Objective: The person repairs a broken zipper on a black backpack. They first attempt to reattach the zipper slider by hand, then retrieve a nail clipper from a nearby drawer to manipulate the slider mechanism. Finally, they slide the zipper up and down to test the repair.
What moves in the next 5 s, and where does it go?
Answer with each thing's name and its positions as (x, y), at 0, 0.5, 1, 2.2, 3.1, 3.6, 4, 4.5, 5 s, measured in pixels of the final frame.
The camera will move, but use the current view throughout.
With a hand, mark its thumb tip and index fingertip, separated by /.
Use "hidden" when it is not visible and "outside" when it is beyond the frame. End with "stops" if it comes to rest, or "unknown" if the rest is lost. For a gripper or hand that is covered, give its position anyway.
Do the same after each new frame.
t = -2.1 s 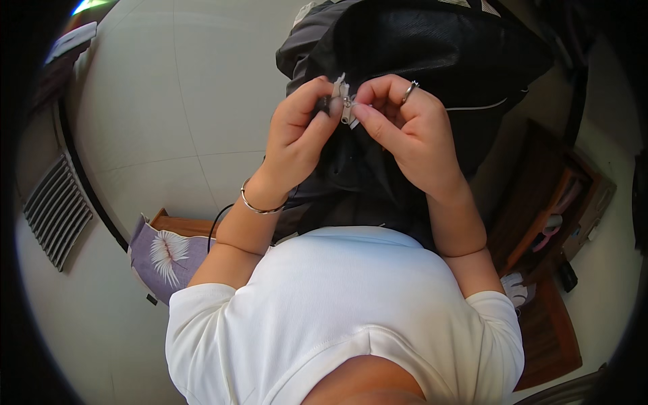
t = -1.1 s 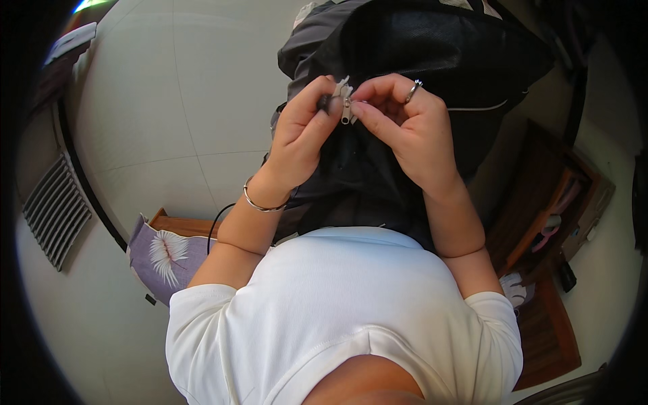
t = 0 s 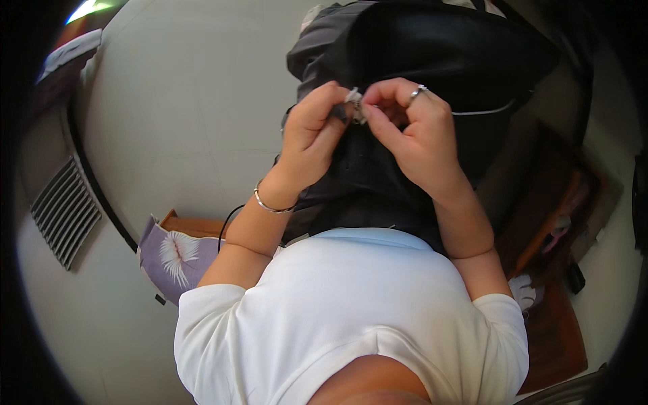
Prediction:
black fabric bag with white zipper and beige straps: (433, 83) (430, 89) (404, 113) (401, 119) (409, 113) (410, 109) stops
metal zipper slider: (357, 109) (358, 132) (341, 184) (352, 203) (348, 177) (348, 169) (348, 163) (344, 152) (318, 155)
left hand: (343, 114)/(352, 107) (343, 131)/(352, 122) (332, 184)/(333, 191) (341, 206)/(336, 208) (338, 170)/(343, 170) (341, 165)/(344, 164) (347, 155)/(345, 155) (332, 141)/(344, 155) (304, 146)/(325, 147)
right hand: (368, 107)/(369, 103) (358, 139)/(370, 121) (363, 190)/(363, 190) (364, 196)/(366, 200) (360, 178)/(369, 170) (358, 172)/(364, 166) (356, 168)/(362, 161) (365, 154)/(363, 144) (384, 158)/(388, 146)

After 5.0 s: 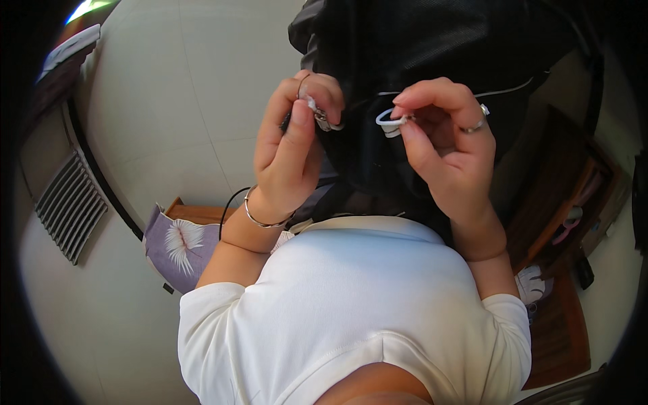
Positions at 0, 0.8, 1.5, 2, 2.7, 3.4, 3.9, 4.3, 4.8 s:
black fabric bag with white zipper and beige straps: (427, 76) (434, 70) (435, 58) stops
metal zipper slider: (321, 117) (368, 152) (471, 160) (433, 227) (354, 131) (360, 96) (373, 107) (397, 117) (412, 122)
left hand: (304, 106)/(330, 109) (344, 162)/(347, 142) (333, 191)/(363, 137) (419, 236)/(425, 201) (342, 155)/(355, 110) (307, 97)/(362, 102) (334, 128)/(366, 109) (373, 130)/(364, 103) (400, 148)/(366, 99)
right hand: (396, 123)/(401, 107) (373, 159)/(382, 147) (474, 181)/(462, 136) (427, 285)/(420, 196) (364, 155)/(388, 105) (340, 131)/(372, 62) (358, 126)/(386, 67) (373, 144)/(388, 83) (395, 174)/(404, 86)

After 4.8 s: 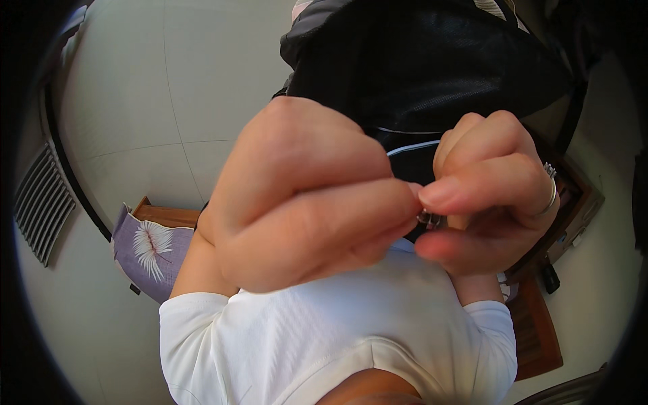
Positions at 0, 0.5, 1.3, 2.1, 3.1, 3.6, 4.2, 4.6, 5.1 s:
metal zipper slider: (429, 218) (427, 215) (235, 129) (243, 99) (248, 97) (253, 94) (250, 88) (258, 108) (342, 240)
left hand: (414, 238)/(395, 198) (409, 231)/(394, 196) (234, 140)/(209, 120) (235, 112)/(224, 98) (239, 108)/(232, 91) (253, 111)/(243, 95) (243, 102)/(244, 89) (251, 123)/(251, 117) (327, 248)/(328, 242)
right hand: (400, 246)/(435, 195) (395, 240)/(430, 194) (254, 136)/(231, 99) (266, 106)/(241, 80) (265, 105)/(247, 78) (259, 100)/(247, 77) (261, 102)/(246, 71) (252, 125)/(254, 86) (319, 272)/(351, 227)

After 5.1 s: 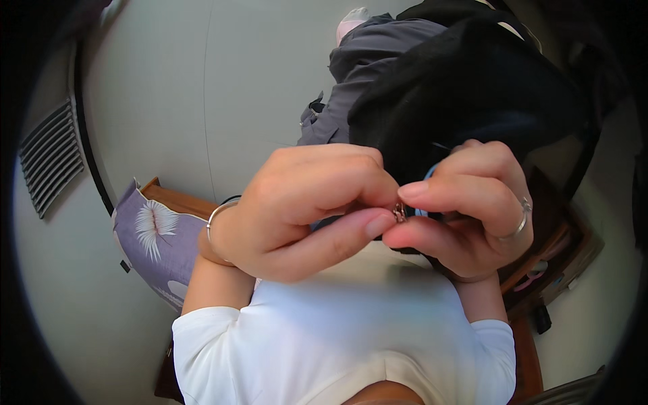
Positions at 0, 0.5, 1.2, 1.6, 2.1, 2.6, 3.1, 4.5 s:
black fabric bag with white zipper and beige straps: (466, 106) (466, 106) (466, 106) (466, 106) (466, 106) (443, 127) (457, 125) (501, 114)
metal zipper slider: (399, 213) (465, 302) (460, 256) (459, 257) hidden hidden hidden (429, 318)
left hand: (383, 221)/(384, 215) (427, 299)/(450, 295) (447, 248)/(458, 256) (438, 282)/(451, 279) (345, 191)/(374, 155) (340, 191)/(322, 182) (359, 307)/(308, 214) (380, 216)/(347, 239)
right hand: (371, 242)/(414, 197) (439, 311)/(482, 303) (455, 260)/(470, 254) (463, 249)/(473, 253) (406, 225)/(413, 227) (419, 274)/(429, 279) (428, 283)/(434, 289) (425, 307)/(436, 322)

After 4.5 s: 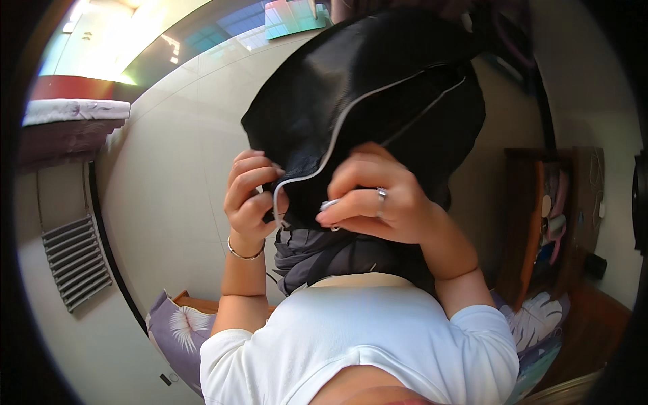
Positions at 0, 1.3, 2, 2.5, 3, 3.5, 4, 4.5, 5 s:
black fabric bag with white zipper and beige straps: (375, 116) (359, 146) (417, 119) stops
metal zipper slider: (334, 227) hidden hidden hidden (483, 151) (466, 138) (454, 147) (440, 149) (437, 148)
left hand: (287, 185)/(271, 197) (318, 255)/(315, 237) (511, 207)/(512, 189) (484, 157)/(491, 143) (464, 142)/(473, 132) (465, 139)/(472, 139) (456, 148)/(456, 145) (443, 151)/(443, 150) (438, 149)/(438, 147)
right hand: (333, 225)/(329, 219) (361, 84)/(362, 78) (528, 224)/(538, 229) (517, 179)/(524, 181) (497, 166)/(502, 167) (522, 174)/(526, 171) (541, 190)/(543, 187) (535, 192)/(542, 186) (539, 204)/(549, 204)

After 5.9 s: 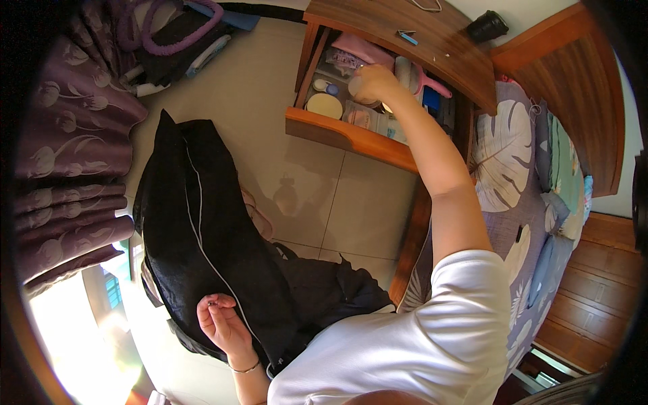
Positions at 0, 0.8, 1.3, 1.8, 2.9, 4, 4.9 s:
metal zipper slider: (212, 303) (214, 302) (214, 304) (220, 303) (168, 345) (152, 332) (153, 330)
blue and silver nail clipper: (407, 37) (407, 37) (407, 37) (407, 37) (156, 339) (144, 331) (148, 331)
left hand: (211, 306)/(213, 297) (213, 304)/(216, 297) (212, 306)/(217, 298) (219, 305)/(222, 297) (172, 349)/(169, 347) (156, 337)/(151, 329) (161, 334)/(151, 331)
right hand: (360, 96)/(362, 81) (373, 72)/(366, 64) (368, 75)/(372, 58) (402, 55)/(403, 49) (172, 344)/(154, 331) (157, 336)/(143, 332) (156, 332)/(145, 330)

